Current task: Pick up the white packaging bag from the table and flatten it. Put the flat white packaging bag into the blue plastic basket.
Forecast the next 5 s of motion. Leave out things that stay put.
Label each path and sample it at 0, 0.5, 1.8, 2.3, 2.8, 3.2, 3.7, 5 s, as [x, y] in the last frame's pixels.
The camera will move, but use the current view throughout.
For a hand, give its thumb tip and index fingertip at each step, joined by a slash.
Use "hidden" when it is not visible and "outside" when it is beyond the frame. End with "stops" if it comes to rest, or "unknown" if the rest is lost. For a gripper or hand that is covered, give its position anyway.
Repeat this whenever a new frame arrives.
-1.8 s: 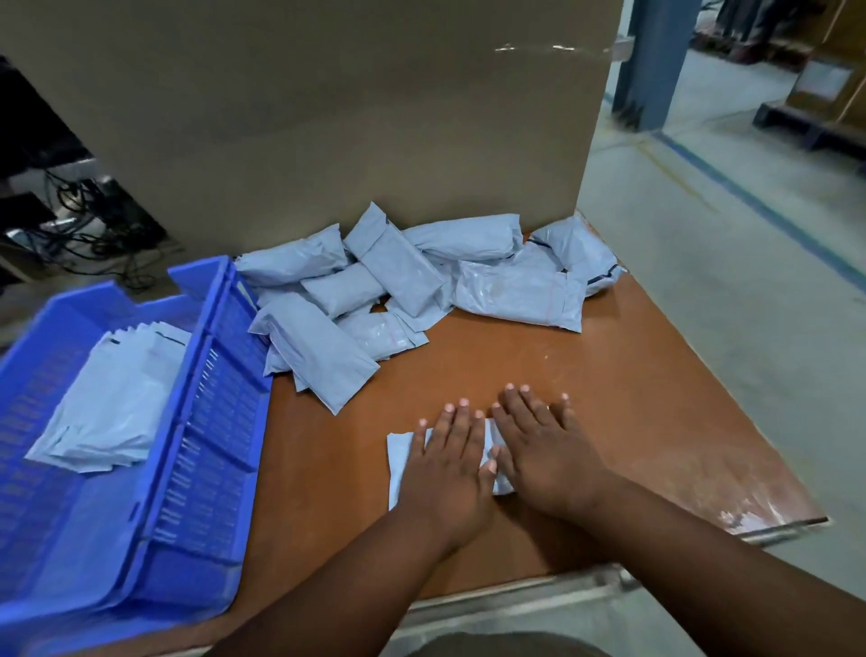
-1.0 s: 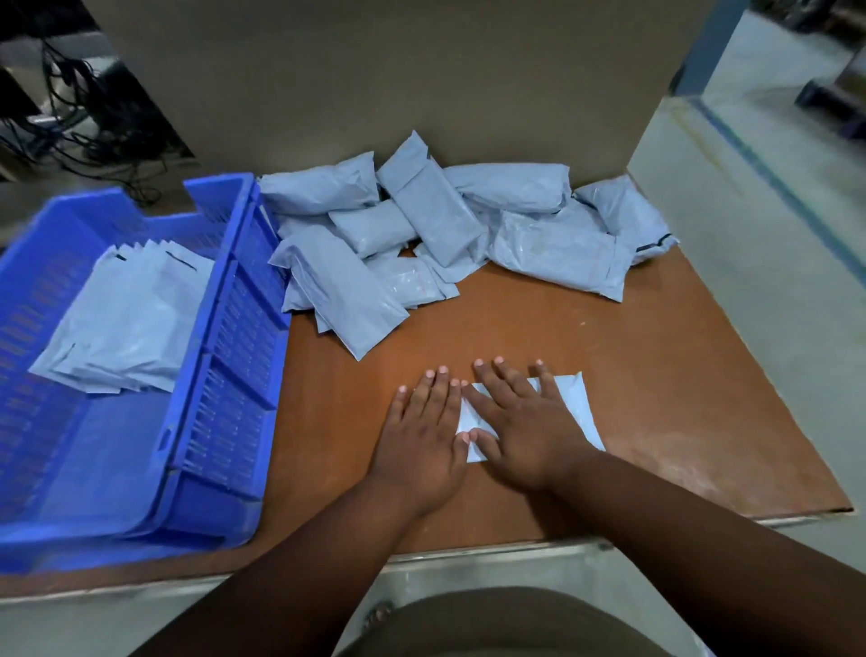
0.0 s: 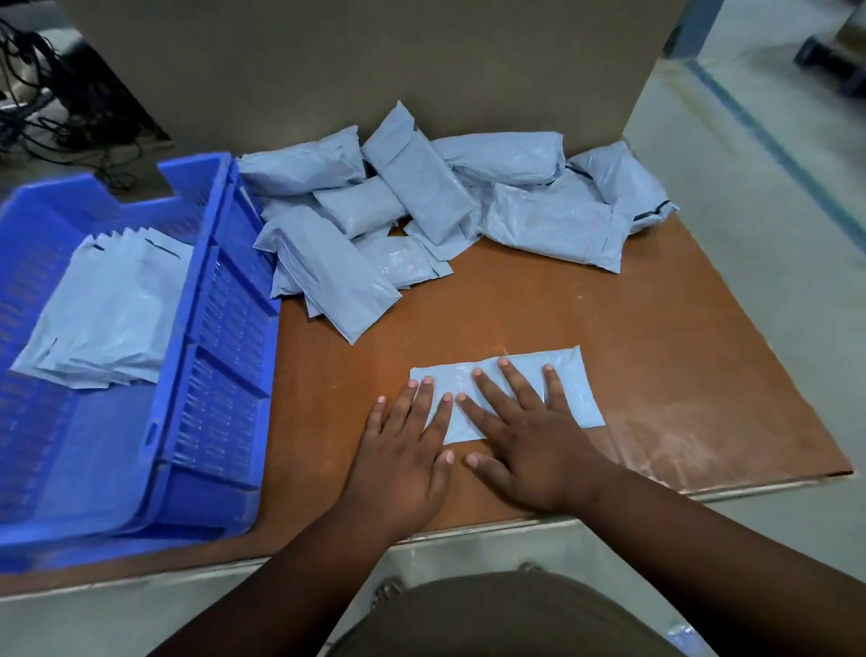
white packaging bag: [503, 397] [508, 396] [471, 401] [348, 347] [30, 249] [129, 295] [150, 299] [150, 301]
left hand: [446, 449]/[444, 400] [513, 433]/[515, 376] [472, 394]/[459, 358] [330, 329]/[282, 345] outside [53, 336]/[29, 350] [106, 351]/[107, 364] [207, 213]/[190, 228]
right hand: [472, 452]/[467, 393] [538, 436]/[542, 371] [491, 377]/[484, 363] [388, 291]/[373, 277] [48, 140]/[52, 136] [157, 213]/[154, 212] [162, 242]/[153, 255] [227, 214]/[237, 210]

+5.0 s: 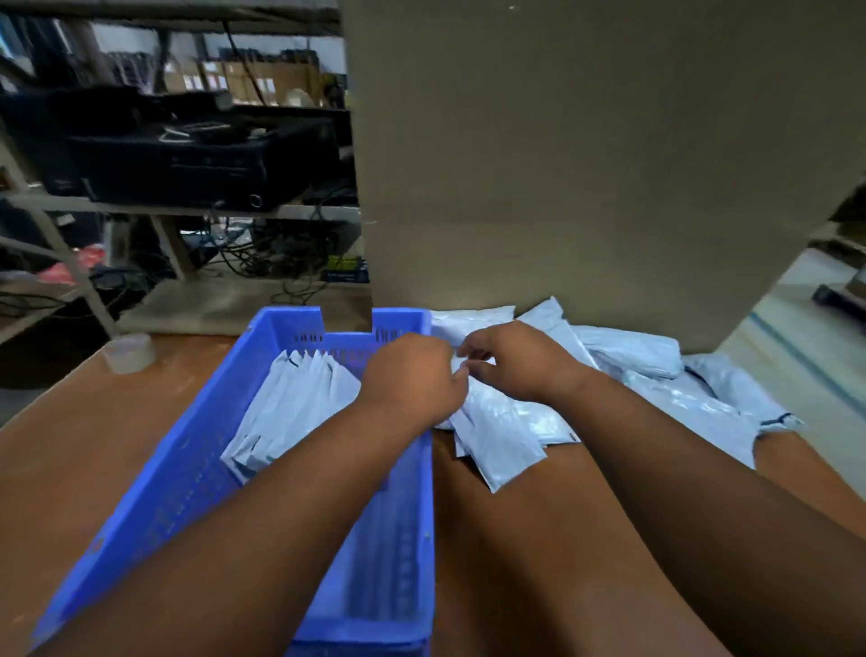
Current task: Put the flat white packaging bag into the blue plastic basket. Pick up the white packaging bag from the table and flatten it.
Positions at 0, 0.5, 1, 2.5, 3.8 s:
white packaging bag: [690, 413] [690, 413] [713, 422] [629, 592] [621, 599]
left hand: [465, 364]/[439, 371] [672, 440]/[645, 428] [709, 452]/[702, 407] [647, 602]/[625, 539] [652, 603]/[631, 547]
right hand: [466, 365]/[463, 361] [682, 429]/[672, 408] [710, 459]/[696, 418] [688, 574]/[669, 524] [667, 597]/[649, 544]

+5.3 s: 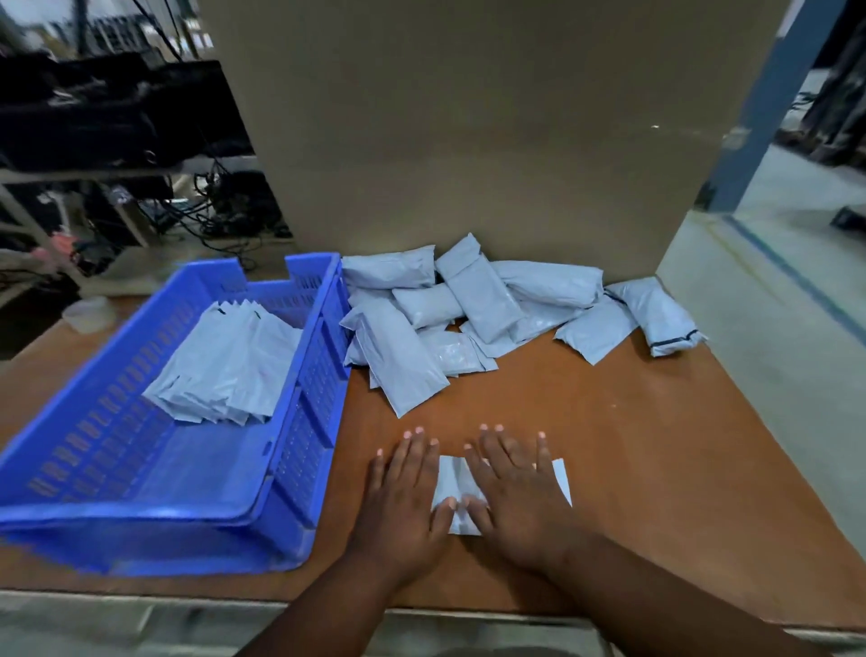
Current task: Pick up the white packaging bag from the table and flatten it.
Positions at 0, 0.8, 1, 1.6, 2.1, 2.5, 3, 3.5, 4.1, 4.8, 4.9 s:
white packaging bag: [480, 496] [479, 484] [490, 482] [499, 481] [506, 483] [505, 480] stops
left hand: [446, 494]/[432, 442] [424, 501]/[419, 455] [428, 506]/[420, 455] [464, 530]/[457, 474] [482, 519]/[466, 461] [526, 519]/[516, 455] [517, 516]/[498, 454] [495, 547]/[476, 470] [469, 550]/[445, 482] [496, 509]/[482, 452] [514, 503]/[502, 450]
right hand: [464, 490]/[469, 452] [445, 506]/[435, 462] [463, 496]/[453, 446] [469, 530]/[467, 468] [485, 520]/[481, 458] [525, 517]/[524, 455] [525, 515]/[525, 447] [511, 536]/[494, 456] [476, 540]/[466, 472] [513, 496]/[513, 438] [518, 502]/[517, 441]

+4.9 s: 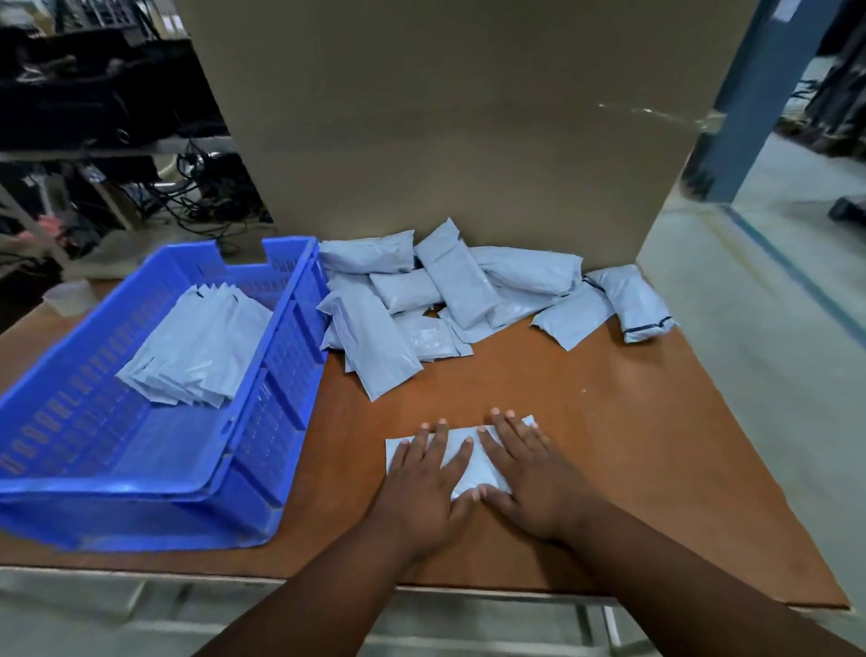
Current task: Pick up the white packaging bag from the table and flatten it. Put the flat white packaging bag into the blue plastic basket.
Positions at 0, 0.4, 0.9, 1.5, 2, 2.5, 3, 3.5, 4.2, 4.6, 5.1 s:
white packaging bag: [464, 461] [473, 455] [505, 478] [475, 385] [225, 289] [206, 331] [228, 336] [188, 321] [196, 311] [177, 329] [185, 329]
stack of flat white packaging bags: [195, 345] [195, 345] [195, 345] [195, 345] [195, 345] [195, 345] [195, 345] [189, 329] [206, 321] [199, 328] [210, 330]
left hand: [477, 483]/[468, 432] [471, 482]/[454, 433] [498, 487]/[479, 432] [441, 380]/[402, 377] [222, 287]/[196, 292] [219, 358]/[191, 357] [229, 358]/[223, 359] [189, 338]/[191, 324] [190, 363]/[173, 316] [186, 332]/[186, 319] [195, 345]/[176, 326]
right hand: [481, 482]/[484, 424] [485, 478]/[492, 425] [507, 487]/[503, 425] [480, 341]/[493, 344] [281, 224]/[282, 226] [249, 276]/[238, 284] [245, 291]/[253, 273] [206, 333]/[202, 336] [203, 319]/[222, 335] [196, 306]/[210, 311] [214, 312]/[204, 318]

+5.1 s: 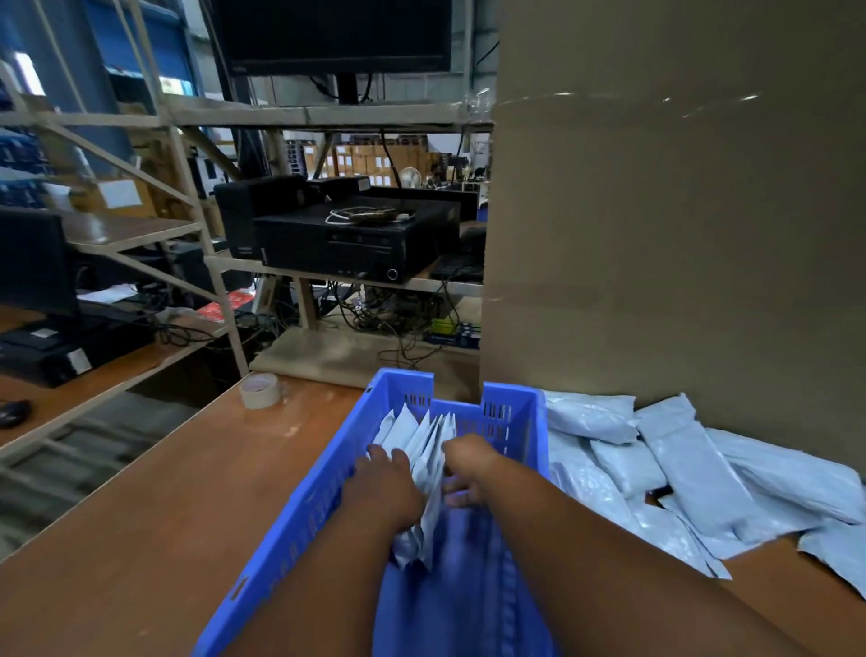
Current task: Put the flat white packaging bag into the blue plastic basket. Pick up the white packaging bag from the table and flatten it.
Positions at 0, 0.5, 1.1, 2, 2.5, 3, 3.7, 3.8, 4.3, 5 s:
white packaging bag: [436, 485] [435, 492] hidden hidden hidden hidden [456, 499] stops
white packaging bag with black stripe: [839, 553] [839, 553] [839, 553] [839, 553] [850, 546] outside outside outside outside outside
stack of flat white packaging bags: [410, 467] [404, 474] [388, 467] stops
left hand: [417, 494]/[393, 463] [421, 499]/[402, 470] [525, 454]/[515, 439] outside/[863, 579] outside/[849, 572] outside outside outside outside outside
right hand: [445, 460]/[435, 466] [425, 475]/[420, 472] [525, 424]/[511, 418] outside outside outside outside outside outside outside

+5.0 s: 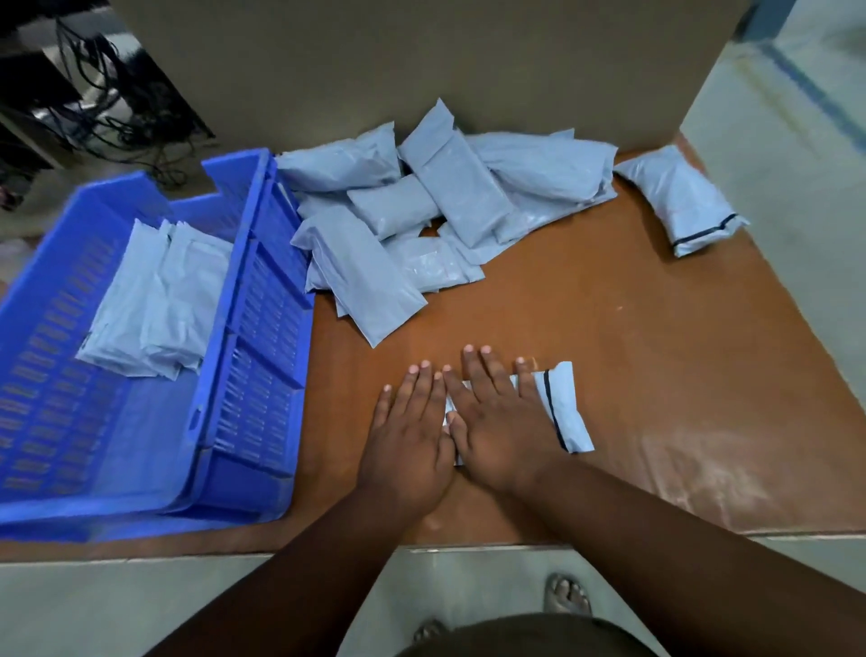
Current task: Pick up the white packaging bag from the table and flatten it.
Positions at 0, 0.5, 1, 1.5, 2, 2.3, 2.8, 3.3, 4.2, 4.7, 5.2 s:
white packaging bag with black stripe: [501, 416] [486, 420] [487, 420] [491, 422] [490, 418] [490, 420] [496, 422] [493, 419] [500, 417] [495, 441] [408, 328]
left hand: [441, 426]/[439, 377] [484, 409]/[480, 366] [493, 413]/[485, 371] [518, 460]/[522, 409] [519, 468]/[511, 409] [517, 468]/[500, 408] [449, 458]/[435, 396] [445, 455]/[429, 393] [501, 448]/[487, 394] [513, 434]/[475, 419] [421, 324]/[382, 322]
right hand: [454, 412]/[452, 368] [495, 406]/[498, 359] [508, 410]/[513, 361] [528, 458]/[523, 393] [542, 470]/[547, 397] [539, 471]/[542, 400] [456, 460]/[455, 397] [455, 457]/[458, 389] [521, 461]/[524, 389] [529, 427]/[509, 377] [433, 264]/[423, 261]

